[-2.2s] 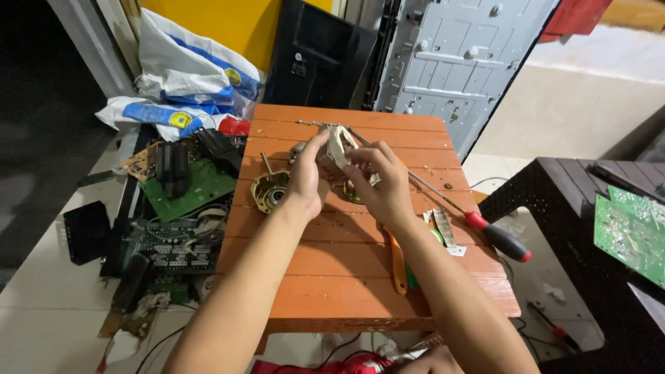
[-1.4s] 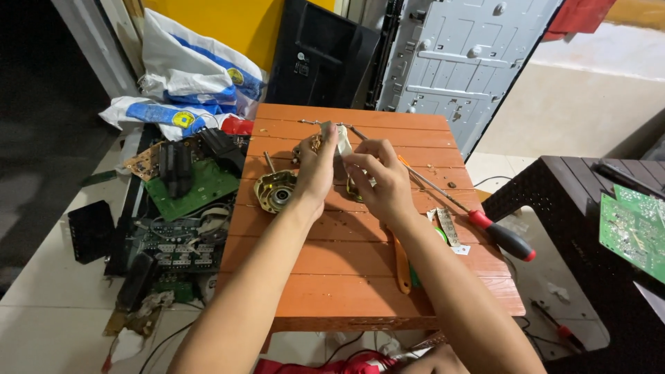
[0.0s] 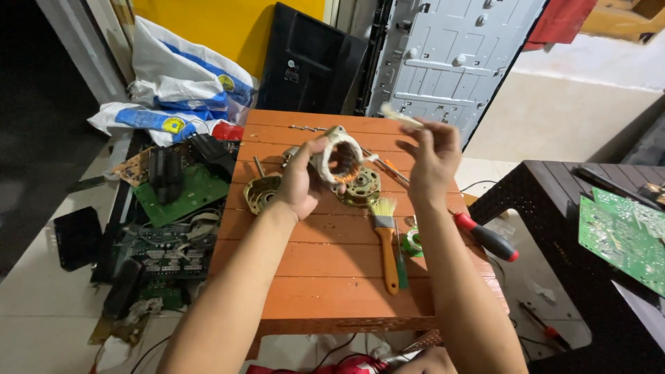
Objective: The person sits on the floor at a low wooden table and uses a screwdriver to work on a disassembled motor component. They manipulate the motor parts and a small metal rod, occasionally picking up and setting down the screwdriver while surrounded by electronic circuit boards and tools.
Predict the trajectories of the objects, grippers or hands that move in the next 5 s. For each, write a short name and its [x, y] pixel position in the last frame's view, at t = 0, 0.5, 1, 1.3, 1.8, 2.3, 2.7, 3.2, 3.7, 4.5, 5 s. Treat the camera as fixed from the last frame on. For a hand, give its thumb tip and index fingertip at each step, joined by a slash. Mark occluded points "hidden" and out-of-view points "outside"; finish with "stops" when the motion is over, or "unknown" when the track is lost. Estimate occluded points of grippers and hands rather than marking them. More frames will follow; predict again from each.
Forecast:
motor stator with copper windings: [339, 159] [336, 154] [354, 179] [340, 166] [334, 156] stops
strip of white tape: [405, 121] [362, 149] [399, 123] [428, 121] [394, 124] [376, 148] [380, 126] [381, 149] [373, 162] [363, 149] [364, 151]
left hand: [328, 134]/[342, 135] [322, 134]/[333, 135] [353, 154]/[359, 160] [369, 163]/[356, 152] [318, 133]/[339, 135] [318, 133]/[342, 129] [311, 130]/[329, 136] [319, 132]/[335, 141] [321, 132]/[333, 142] [319, 130]/[330, 137] [328, 135]/[329, 134]
right hand: [424, 129]/[428, 128] [373, 145]/[364, 139] [401, 132]/[393, 141] [437, 123]/[427, 127] [395, 135]/[387, 133] [388, 137]/[379, 151] [394, 136]/[384, 147] [374, 157]/[381, 160] [373, 152]/[380, 166] [362, 149]/[358, 155] [369, 152]/[380, 131]

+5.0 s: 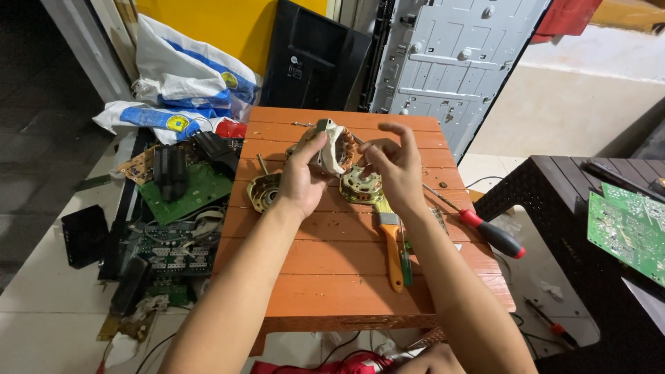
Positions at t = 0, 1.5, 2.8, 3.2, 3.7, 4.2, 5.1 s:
motor stator with copper windings: [332, 149] [315, 139] [329, 148] [325, 152] [323, 149] [319, 149] [336, 174]
strip of white tape: [365, 148] [354, 145] hidden [367, 147] [368, 150] [393, 143] hidden
left hand: [327, 132]/[329, 131] [311, 123]/[309, 126] [310, 127]/[325, 132] [305, 128]/[319, 131] [301, 122]/[319, 127] [300, 121]/[314, 129] [359, 179]/[333, 154]
right hand: [370, 149]/[381, 127] [371, 145]/[366, 149] [388, 132]/[385, 142] [384, 143]/[374, 128] [385, 144]/[387, 120] [386, 143]/[381, 132] [457, 127]/[461, 124]

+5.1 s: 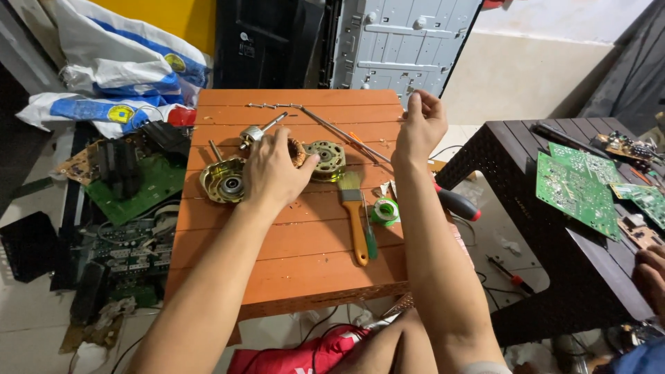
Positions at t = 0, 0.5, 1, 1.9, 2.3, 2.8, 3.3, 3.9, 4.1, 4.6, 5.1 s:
motor stator with copper windings: [294, 154] [295, 155] [320, 174] [309, 193] stops
motor rotor with steel shaft: [253, 135] [253, 135] [253, 135] [253, 135] [278, 122] [283, 101] [283, 110] [271, 116] [268, 124] [257, 105] [273, 116]
small strip of sandpaper: [400, 193] [400, 193] [400, 193] [386, 187] [404, 179] [386, 157] [366, 134] [328, 113] [330, 111] [368, 108] [379, 83]
left hand: [317, 158]/[289, 134] [318, 155]/[284, 135] [339, 188]/[319, 160] [289, 129]/[272, 115] [278, 136]/[260, 124] [282, 96]/[284, 102] [293, 104]/[302, 110] [284, 96]/[294, 110] [264, 89]/[285, 108] [269, 101]/[275, 107] [296, 147]/[267, 110]
right hand: [411, 97]/[415, 93] [390, 158]/[384, 151] unknown

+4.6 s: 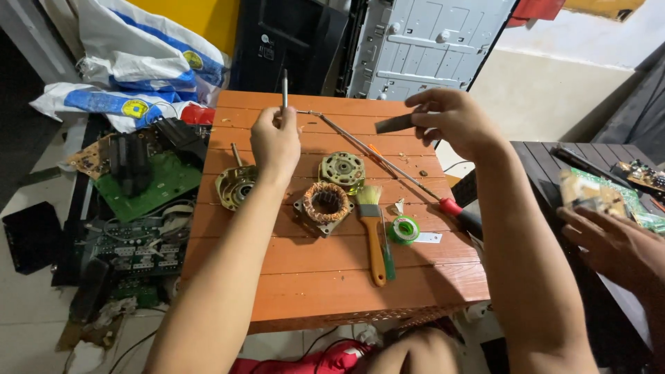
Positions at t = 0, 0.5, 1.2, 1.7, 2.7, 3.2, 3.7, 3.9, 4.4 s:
motor rotor with steel shaft: [284, 116] [300, 129] [322, 132] [317, 143] [341, 162] [338, 163] [340, 143] [345, 134] [347, 135]
small strip of sandpaper: [395, 124] [407, 99] [363, 123] [366, 118] [355, 111] [351, 121] [353, 110] [337, 120] [353, 121]
left hand: [292, 109]/[297, 116] [316, 158]/[288, 118] [353, 146]/[314, 115] [321, 113]/[327, 121] [344, 135]/[351, 154] [343, 141]/[347, 161] [335, 138]/[337, 146] [334, 137]/[335, 142] [343, 137]/[337, 142]
right hand: [413, 118]/[408, 103] [420, 111]/[421, 100] [368, 141]/[368, 133] [384, 126]/[377, 118] [378, 129]/[361, 113] [376, 130]/[356, 113] [368, 130]/[350, 115] [347, 138]/[339, 123] [371, 130]/[354, 116]

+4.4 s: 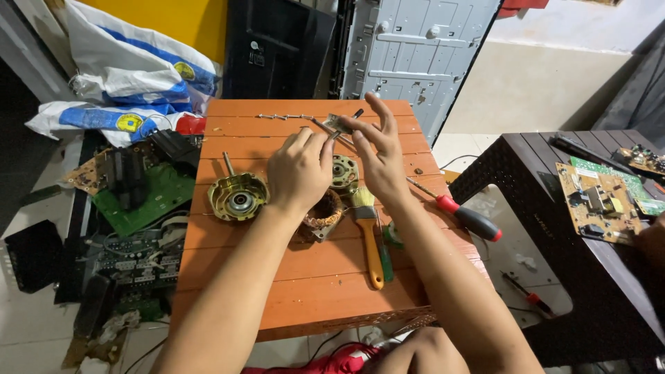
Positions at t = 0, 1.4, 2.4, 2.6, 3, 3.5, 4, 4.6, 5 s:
motor rotor with steel shaft: [331, 139] [338, 165] [341, 146] [339, 148] [336, 146] [332, 146] [335, 155] stops
small strip of sandpaper: [339, 124] [353, 162] [364, 126] [350, 136] [349, 136] [347, 133] [353, 134] [344, 141] [345, 140]
left hand: [332, 141]/[326, 146] [344, 158]/[339, 158] [339, 143]/[342, 157] [337, 143]/[337, 155] [336, 141]/[335, 153] [341, 142]/[336, 147] [349, 149]/[340, 141] [344, 157]/[334, 139] [341, 157]/[334, 138]
right hand: [359, 132]/[342, 118] [347, 154]/[349, 145] [366, 118]/[362, 134] [347, 132]/[348, 147] [345, 132]/[347, 148] [351, 129]/[351, 144] [355, 125]/[354, 141] [346, 133]/[348, 147] [344, 135]/[348, 151]

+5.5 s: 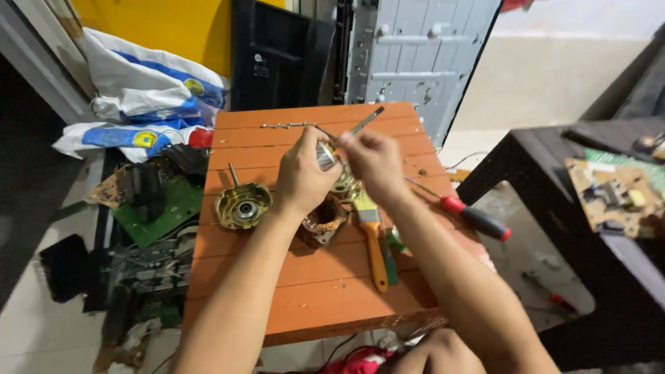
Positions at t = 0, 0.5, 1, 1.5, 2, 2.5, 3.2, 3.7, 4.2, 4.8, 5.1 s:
small strip of sandpaper: [356, 137] [369, 128] [361, 131] [371, 123] [345, 136] [374, 120] [348, 138] [367, 117] [346, 140] [362, 128] [379, 120]
right hand: [348, 133]/[352, 150] [363, 125]/[364, 141] [356, 132]/[350, 151] [371, 126]/[365, 150] [352, 134]/[352, 156] [373, 127]/[366, 148] [356, 135]/[353, 157] [363, 127]/[355, 150] [344, 143]/[341, 155] [365, 130]/[358, 153] [380, 123]/[371, 148]

